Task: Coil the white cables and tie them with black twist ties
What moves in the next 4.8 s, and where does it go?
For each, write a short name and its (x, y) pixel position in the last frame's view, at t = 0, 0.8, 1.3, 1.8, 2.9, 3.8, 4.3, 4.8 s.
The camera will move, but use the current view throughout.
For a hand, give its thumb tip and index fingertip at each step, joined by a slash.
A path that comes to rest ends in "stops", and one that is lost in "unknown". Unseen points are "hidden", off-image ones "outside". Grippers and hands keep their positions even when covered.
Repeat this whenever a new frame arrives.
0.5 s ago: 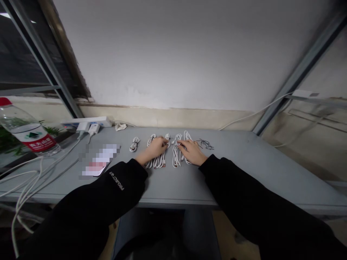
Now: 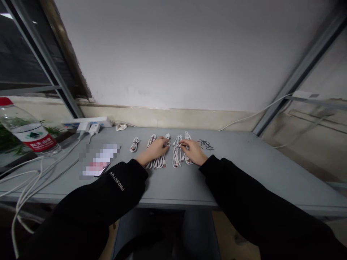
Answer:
coiled white cable: (178, 140) (165, 135) (178, 152) (177, 145) (169, 135) (175, 138) stops
black twist tie: hidden hidden hidden hidden (185, 130) (175, 137) (176, 140) hidden
left hand: (168, 146)/(170, 144) (176, 137)/(177, 136) (174, 154)/(176, 153) (178, 147)/(176, 148) (172, 136)/(171, 142) (176, 138)/(174, 146) (176, 138)/(175, 146) (180, 142)/(180, 145)
right hand: (180, 145)/(177, 144) (176, 150)/(167, 150) (173, 156)/(171, 149) (180, 140)/(180, 142) (187, 134)/(192, 137) (179, 141)/(179, 142) (177, 142)/(178, 140) (179, 141)/(178, 138)

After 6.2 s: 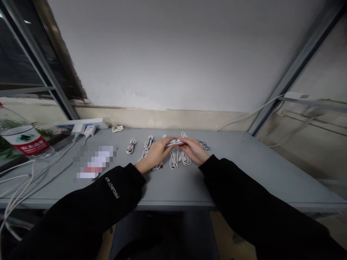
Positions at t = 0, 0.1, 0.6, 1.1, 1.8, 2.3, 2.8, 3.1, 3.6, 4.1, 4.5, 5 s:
left hand: (174, 145)/(176, 138) (174, 145)/(176, 137) (175, 141)/(177, 135) (178, 141)/(179, 139) (175, 144)/(179, 141) (173, 144)/(177, 139) (171, 146)/(178, 141) (171, 146)/(178, 142) (173, 146)/(174, 134) (174, 145)/(176, 139) (169, 147)/(177, 138) (164, 146)/(165, 148)
right hand: (178, 137)/(177, 139) (179, 137)/(177, 138) (181, 139)/(179, 138) (177, 142)/(176, 141) (177, 138)/(176, 141) (178, 137)/(176, 141) (176, 138)/(179, 144) (178, 139)/(179, 137) (181, 136)/(185, 130) (173, 145)/(176, 131) (177, 138)/(177, 138) (178, 142)/(177, 144)

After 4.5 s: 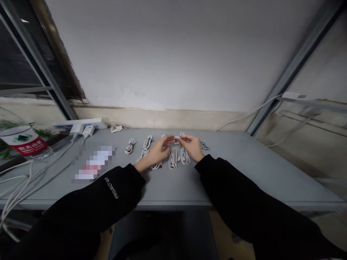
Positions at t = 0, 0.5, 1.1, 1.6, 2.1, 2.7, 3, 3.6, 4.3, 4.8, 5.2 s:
coiled white cable: (182, 134) (182, 134) (182, 134) (184, 139) (185, 139) (186, 139) (188, 124) (163, 135) (151, 135) (158, 139) (171, 150)
black twist tie: hidden hidden hidden hidden hidden hidden hidden hidden (195, 143) (191, 127) (175, 139)
left hand: (168, 147)/(176, 138) (163, 146)/(164, 148) (163, 145)/(164, 146) (175, 148)/(176, 146) (174, 148)/(175, 147) (173, 144)/(174, 146) (171, 139)/(170, 133) (168, 134)/(170, 139) (162, 130)/(160, 144) (170, 139)/(162, 146) (174, 151)/(172, 156)
right hand: (176, 138)/(176, 138) (177, 141)/(176, 144) (183, 138)/(180, 139) (186, 140)/(187, 142) (188, 142)/(189, 143) (188, 142)/(190, 145) (187, 132)/(187, 130) (188, 133)/(186, 132) (197, 142)/(196, 146) (192, 129)/(191, 128) (175, 139)/(175, 141)

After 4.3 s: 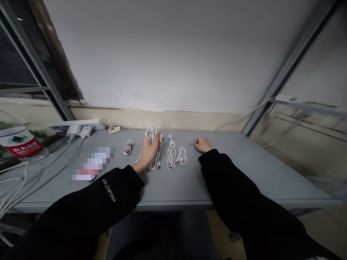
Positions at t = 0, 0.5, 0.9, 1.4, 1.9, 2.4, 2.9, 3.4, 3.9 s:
coiled white cable: (151, 136) (159, 140) (169, 151) (167, 145) (172, 153) (175, 147) (177, 146) (174, 141) (174, 140)
black twist tie: (192, 144) (189, 129) (173, 140) (178, 138) (189, 143) (183, 140) (188, 140) (186, 137) hidden
left hand: (160, 131)/(158, 144) (168, 140)/(160, 147) (173, 152)/(170, 157) (177, 149)/(173, 157) (177, 158)/(172, 165) (178, 153)/(172, 160) (179, 151)/(175, 155) (172, 147)/(170, 150) (175, 145)/(173, 150)
right hand: (195, 143)/(194, 146) (190, 130)/(189, 129) (174, 140)/(173, 142) (180, 138)/(172, 132) (168, 148)/(170, 147) (175, 140)/(176, 145) (177, 139)/(187, 149) (177, 136)/(180, 144) unknown

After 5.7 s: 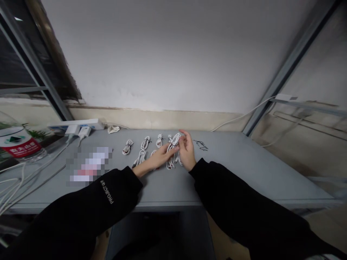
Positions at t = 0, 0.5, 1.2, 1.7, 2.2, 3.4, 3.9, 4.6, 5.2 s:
coiled white cable: (174, 142) (167, 135) (175, 142) (170, 139) (171, 142) (169, 143) (171, 146) (172, 147) (174, 145)
left hand: (180, 146)/(172, 152) (171, 137)/(165, 147) (173, 144)/(171, 150) (168, 143)/(164, 144) (169, 145)/(166, 144) (171, 142)/(171, 141) (172, 143)/(172, 142) (171, 144)/(172, 143) (169, 147)/(175, 142)
right hand: (179, 136)/(179, 131) (171, 140)/(174, 135) (171, 141)/(172, 140) (172, 136)/(173, 138) (171, 141)/(173, 140) (170, 140)/(170, 142) (171, 141)/(171, 143) (171, 143)/(172, 142) (173, 142)/(175, 143)

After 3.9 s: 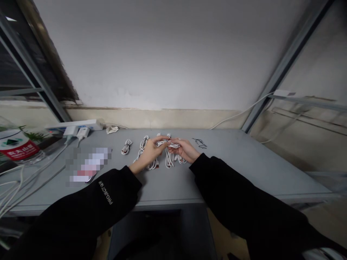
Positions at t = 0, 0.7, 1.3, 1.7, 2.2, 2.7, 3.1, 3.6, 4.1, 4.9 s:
coiled white cable: (170, 144) (171, 146) (173, 144) (171, 143) (168, 142) (166, 141) (169, 139) (169, 140) (167, 143) (185, 134)
left hand: (171, 141)/(171, 140) (169, 143)/(170, 142) (168, 145)/(173, 141) (166, 142)/(171, 139) (166, 142)/(168, 133) (166, 142)/(162, 138) (166, 141)/(166, 137) (166, 141)/(167, 138) (166, 143)/(166, 143) (165, 142)/(165, 136)
right hand: (169, 140)/(170, 142) (170, 142)/(171, 141) (172, 140)/(174, 142) (170, 139)/(170, 140) (168, 142)/(169, 140) (169, 141)/(170, 139) (169, 139)/(169, 138) (168, 140)/(168, 139) (168, 142)/(167, 142) (184, 130)/(188, 128)

